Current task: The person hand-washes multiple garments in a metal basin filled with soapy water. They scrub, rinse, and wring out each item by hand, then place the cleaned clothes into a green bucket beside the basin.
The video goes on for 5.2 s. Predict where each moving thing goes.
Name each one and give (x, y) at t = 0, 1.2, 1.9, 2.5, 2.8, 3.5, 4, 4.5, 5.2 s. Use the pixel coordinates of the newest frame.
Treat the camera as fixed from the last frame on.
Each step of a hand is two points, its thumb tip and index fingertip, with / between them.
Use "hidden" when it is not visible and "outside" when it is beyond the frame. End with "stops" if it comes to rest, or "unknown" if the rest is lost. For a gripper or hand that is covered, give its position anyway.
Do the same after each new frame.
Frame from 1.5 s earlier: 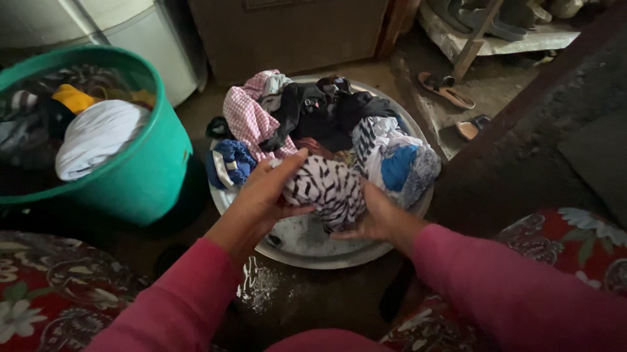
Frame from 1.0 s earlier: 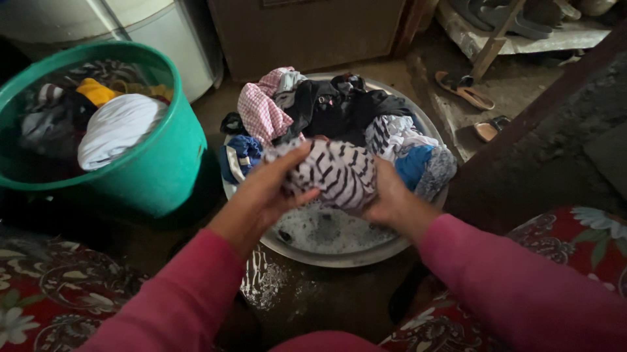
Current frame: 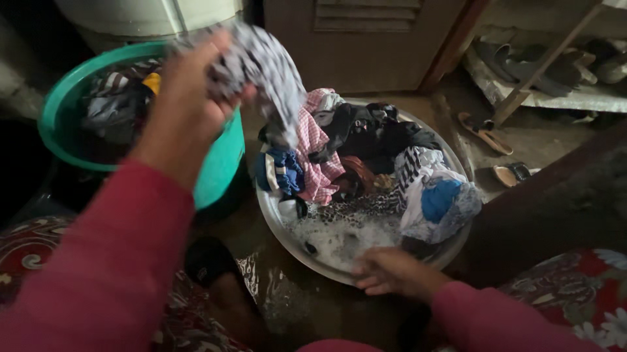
black-and-white patterned garment: (255, 73) (204, 118) stops
pink checkered cloth: (315, 152) (315, 152) (315, 136) (382, 129) (434, 173) (367, 239) (367, 237) (367, 235) (416, 244)
left hand: (219, 37)/(226, 32) (189, 123)/(158, 108) (312, 210)/(313, 197) (370, 125)/(358, 116) (427, 148)/(416, 144) (352, 274)/(346, 265) (350, 275)/(339, 259) (354, 257)/(337, 258) (390, 211)/(393, 222)
right hand: (365, 255)/(358, 261) (357, 247)/(355, 247) (318, 196)/(312, 192) (412, 98)/(406, 92) (474, 120)/(466, 106) (350, 274)/(344, 245) (351, 289)/(358, 290) (354, 271)/(354, 255) (420, 215)/(408, 219)

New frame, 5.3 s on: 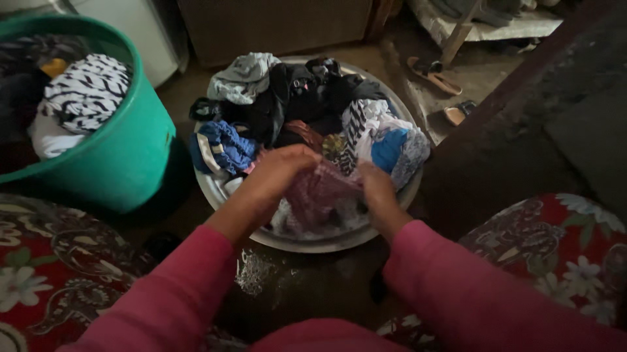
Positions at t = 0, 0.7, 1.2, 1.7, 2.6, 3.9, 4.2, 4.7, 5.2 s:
pink checkered cloth: (318, 194) (310, 138) (320, 208) (318, 180) (299, 220) (365, 112) (326, 163) (318, 192) (311, 217)
left hand: (315, 159)/(319, 168) (305, 134)/(325, 133) (316, 146)/(331, 157) (299, 134)/(318, 146) (285, 209)/(285, 214) (320, 185)/(311, 172) (316, 194)/(298, 172) (293, 202)/(278, 185) (304, 199)/(283, 172)
right hand: (362, 156)/(351, 159) (283, 120)/(292, 145) (304, 118)/(312, 147) (330, 138)/(329, 147) (307, 231)/(304, 226) (396, 43)/(377, 51) (335, 137)/(329, 144) (294, 215)/(296, 213) (298, 190)/(295, 192)

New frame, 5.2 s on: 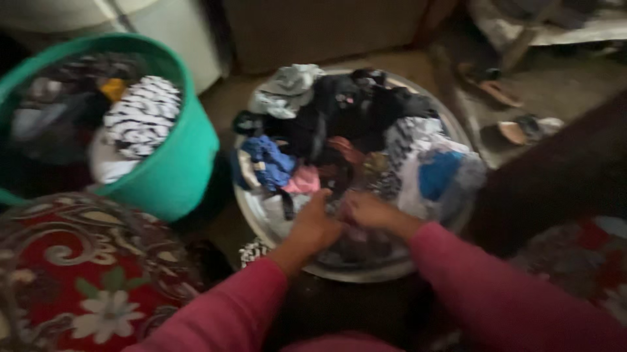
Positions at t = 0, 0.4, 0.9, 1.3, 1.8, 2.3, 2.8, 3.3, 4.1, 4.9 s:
pink checkered cloth: (358, 238) (390, 133) (397, 180) (385, 173) (387, 168) (368, 174) (362, 185) (361, 167) (105, 45) (108, 86)
left hand: (354, 221)/(331, 190) (370, 198)/(355, 171) (399, 189)/(396, 162) (356, 148)/(367, 145) (360, 142)/(369, 137) (359, 142)/(356, 157) (353, 159)/(361, 165) (337, 144)/(348, 143) outside/(157, 1) (344, 193)/(334, 196)
right hand: (344, 206)/(340, 208) (423, 101)/(408, 86) (402, 145)/(373, 156) (401, 142)/(372, 148) (406, 119)/(363, 140) (371, 130)/(370, 145) (357, 152)/(363, 162) (398, 172)/(380, 182) (360, 220)/(355, 219) (340, 166)/(341, 154)

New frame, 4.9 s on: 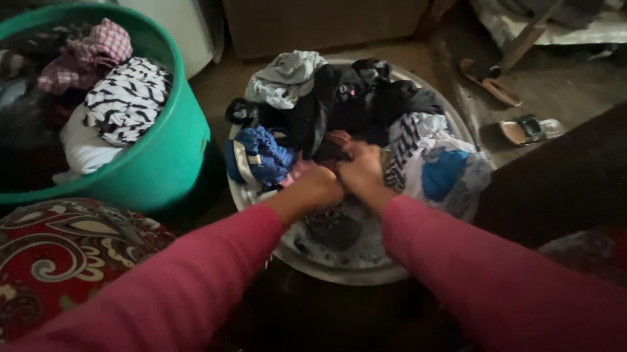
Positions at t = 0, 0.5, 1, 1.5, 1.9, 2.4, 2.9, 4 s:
reddish-brown garment: (336, 149) (336, 164) (374, 158) (470, 147) (396, 226) (352, 210) (357, 191) (412, 177)
left hand: (345, 191)/(335, 194) (342, 197)/(338, 190) (329, 156)/(323, 123) (381, 137)/(382, 139) (387, 154)/(385, 161) (355, 257)/(347, 248) (354, 239)/(357, 199) (347, 148)/(343, 155)
right hand: (342, 163)/(343, 150) (339, 152)/(339, 156) (392, 107)/(390, 101) unknown

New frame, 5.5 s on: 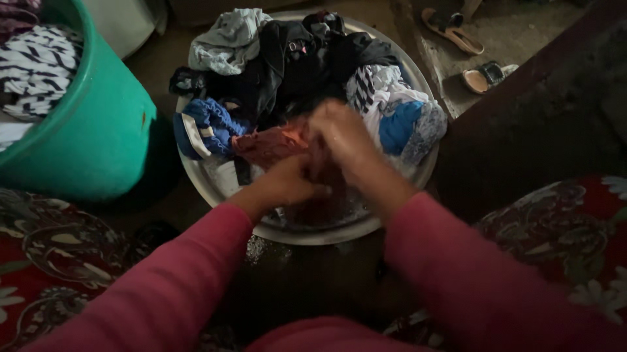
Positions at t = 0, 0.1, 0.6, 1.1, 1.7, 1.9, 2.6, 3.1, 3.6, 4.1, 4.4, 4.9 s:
reddish-brown garment: (294, 161) (300, 149) (317, 152) (303, 164) (317, 192) (283, 206) (301, 159) (302, 140) (295, 177) (306, 163) (308, 163) (281, 130)
left hand: (327, 189)/(323, 172) (327, 181)/(320, 168) (320, 73)/(325, 94) (266, 100)/(284, 116) (305, 130)/(309, 135) (279, 128)/(301, 129) (284, 92)/(300, 111) (233, 65)/(277, 94) (242, 85)/(263, 107) (252, 53)/(300, 130) (242, 72)/(262, 115) (280, 114)/(302, 128)
right hand: (318, 123)/(316, 128) (316, 106)/(317, 105) (343, 128)/(323, 136) (331, 102)/(319, 113) (323, 107)/(324, 128) (288, 107)/(291, 133) (326, 172)/(328, 169) (347, 90)/(339, 83) (332, 172)/(331, 154) (344, 157)/(335, 157) (372, 118)/(348, 122) (249, 109)/(260, 123)

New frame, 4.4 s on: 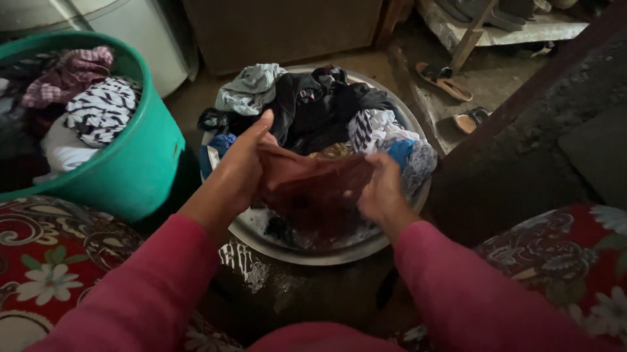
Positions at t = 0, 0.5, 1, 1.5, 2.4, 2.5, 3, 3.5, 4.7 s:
reddish-brown garment: (315, 188) (293, 159) (321, 191) (320, 179) (298, 175) (293, 172) (308, 163) (312, 184) (317, 198)
left hand: (264, 113)/(279, 147) (293, 147)/(311, 159) (308, 161)/(316, 165) (255, 121)/(301, 157) (329, 193)/(321, 206) (321, 179)/(318, 196) (294, 98)/(308, 109) (251, 156)/(275, 155) (300, 164)/(300, 181)
right hand: (370, 151)/(350, 155) (270, 141)/(278, 153) (335, 149)/(339, 157) (403, 117)/(389, 137) (295, 130)/(287, 126) (300, 126)/(293, 115) (323, 206)/(318, 190) (357, 148)/(345, 154) (345, 164)/(352, 173)

